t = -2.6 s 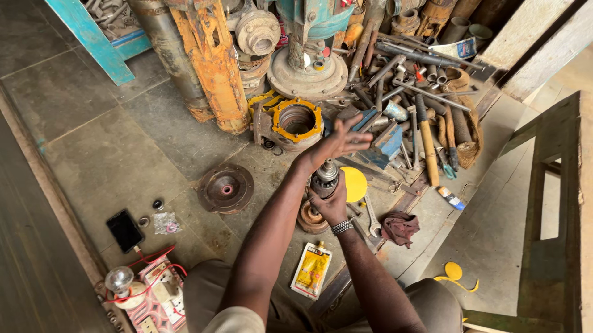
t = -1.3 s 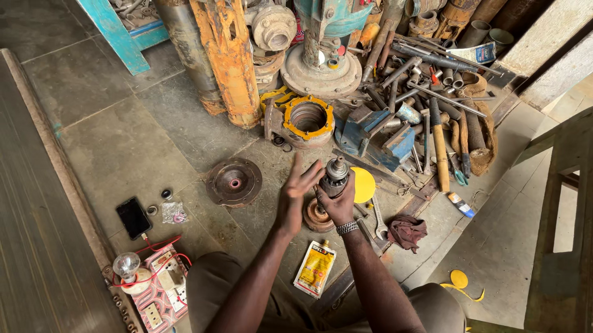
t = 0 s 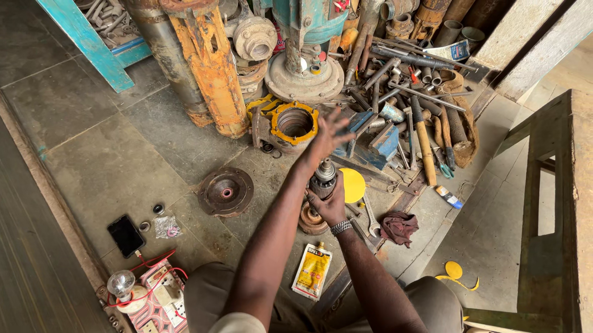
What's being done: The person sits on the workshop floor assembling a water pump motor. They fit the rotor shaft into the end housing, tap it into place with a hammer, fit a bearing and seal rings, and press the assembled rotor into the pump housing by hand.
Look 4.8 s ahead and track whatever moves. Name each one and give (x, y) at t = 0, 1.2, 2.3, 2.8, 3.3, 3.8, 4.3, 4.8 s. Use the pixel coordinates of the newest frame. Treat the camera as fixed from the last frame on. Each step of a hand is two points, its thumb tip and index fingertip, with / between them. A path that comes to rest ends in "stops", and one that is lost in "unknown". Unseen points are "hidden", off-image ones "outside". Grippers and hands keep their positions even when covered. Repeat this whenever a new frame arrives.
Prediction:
motor rotor with shaft and bearings: (323, 182) (324, 184) (324, 182) (324, 183) (324, 183) (326, 184) (336, 179) (352, 197)
left hand: (311, 116)/(331, 100) (268, 178)/(270, 154) (317, 113)/(346, 110) (271, 180)/(277, 147) (306, 145)/(324, 116) (272, 219)/(272, 205) (320, 233)/(306, 197) (332, 230)/(317, 201)
right hand: (304, 191)/(324, 170) (305, 190)/(327, 170) (304, 191)/(324, 169) (307, 193)/(329, 166) (303, 190)/(325, 163) (310, 194)/(344, 158) (313, 199)/(319, 186) (337, 206)/(341, 198)

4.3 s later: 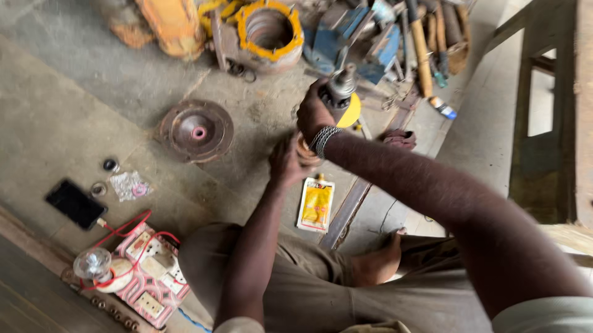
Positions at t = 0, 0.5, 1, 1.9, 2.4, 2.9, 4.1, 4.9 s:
motor rotor with shaft and bearings: (334, 100) (354, 119) (419, 127) (407, 166) (397, 175) (390, 184) (334, 147) (306, 115)
rusty round pump impeller: (307, 151) (308, 142) (324, 136) (326, 124) (319, 136) (310, 128) (265, 119) (265, 119)
left hand: (318, 165)/(298, 126) (329, 159)/(310, 129) (319, 142)/(319, 118) (331, 145)/(318, 108) (325, 145)/(309, 120) (313, 124)/(309, 112) (350, 160)/(343, 114) (322, 124)/(307, 98)
right hand: (309, 127)/(314, 110) (337, 132)/(340, 122) (400, 127)/(386, 116) (394, 181)/(388, 147) (387, 189)/(376, 153) (379, 198)/(370, 173) (350, 142)/(338, 141) (351, 154)/(357, 150)

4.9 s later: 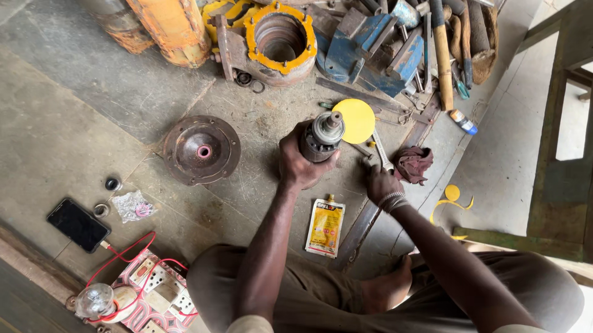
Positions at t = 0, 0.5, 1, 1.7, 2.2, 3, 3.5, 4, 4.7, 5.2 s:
motor rotor with shaft and bearings: (319, 142) (298, 133) (307, 138) (301, 139) (296, 141) (282, 136) (293, 137) (302, 144) (309, 156) (258, 169)
short steel chisel bar: (368, 166) (322, 173) (328, 169) (328, 165) (328, 163) (343, 161) (325, 145) (347, 149) (341, 146) (338, 144)
left hand: (337, 153)/(321, 124) (317, 146)/(303, 117) (324, 153)/(313, 122) (319, 156)/(310, 127) (313, 158)/(305, 125) (302, 152)/(290, 118) (309, 157)/(300, 124) (317, 166)/(312, 129) (316, 181)/(320, 145) (285, 185)/(280, 141)
right hand: (363, 171)/(370, 167) (321, 182)/(327, 170) (328, 181)/(334, 169) (330, 176)/(334, 168) (325, 173)/(332, 161) (357, 157)/(360, 148) (323, 153)/(326, 147) (334, 152)/(338, 139) (314, 158)/(316, 140) (324, 157)/(333, 157)

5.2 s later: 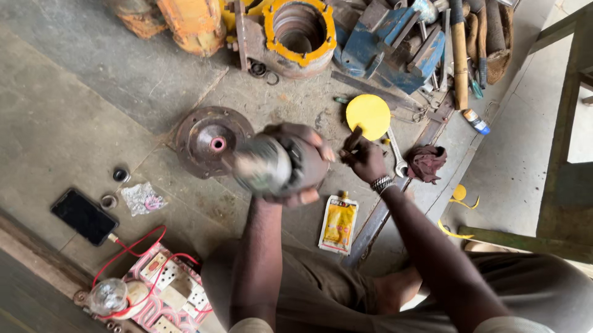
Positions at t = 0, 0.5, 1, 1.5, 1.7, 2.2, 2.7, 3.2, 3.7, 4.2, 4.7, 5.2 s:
motor rotor with shaft and bearings: (287, 165) (229, 123) (231, 126) (210, 150) (207, 151) (236, 133) (226, 146) (203, 161) (207, 161) (210, 157) (194, 150) (196, 151)
left hand: (315, 182)/(312, 136) (219, 128)/(225, 98) (200, 135)/(229, 102) (178, 171)/(206, 130) (175, 171)/(204, 136) (208, 142)/(223, 96) (176, 158)/(197, 124) (151, 175)/(159, 141) (150, 177)/(162, 138) (153, 173)/(168, 128) (142, 169)/(163, 131) (148, 168)/(164, 129)
right hand: (338, 153)/(347, 153) (367, 152)/(370, 143) (334, 185)/(323, 166) (314, 206)/(318, 191) (311, 212)/(316, 197) (317, 185)/(304, 183) (323, 182)/(325, 165) (305, 192)/(311, 178) (307, 190)/(314, 176) (315, 184)/(319, 171) (307, 193)/(314, 164) (307, 201)/(305, 176)

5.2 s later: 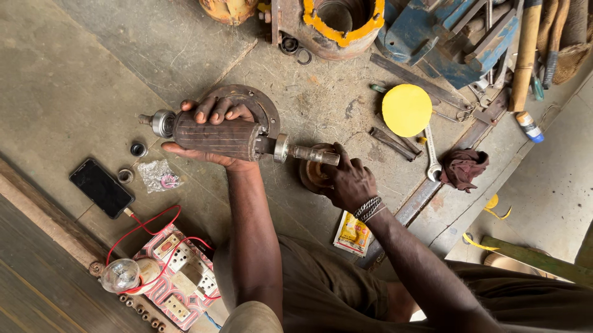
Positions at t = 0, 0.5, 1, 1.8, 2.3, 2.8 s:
motor rotor with shaft and bearings: (217, 136) (221, 136) (225, 137) (258, 161) (373, 196) (475, 161)
rusty round pump impeller: (322, 169) (323, 168) (321, 168) outside hidden hidden
left hand: (165, 150)/(184, 110) (167, 147)/(192, 112) (169, 146)/(192, 109) (194, 158)/(236, 131) (340, 168)/(373, 162) (521, 155)/(487, 153)
right hand: (326, 194)/(327, 168) (325, 192)/(343, 151) (311, 202)/(320, 145) outside unknown

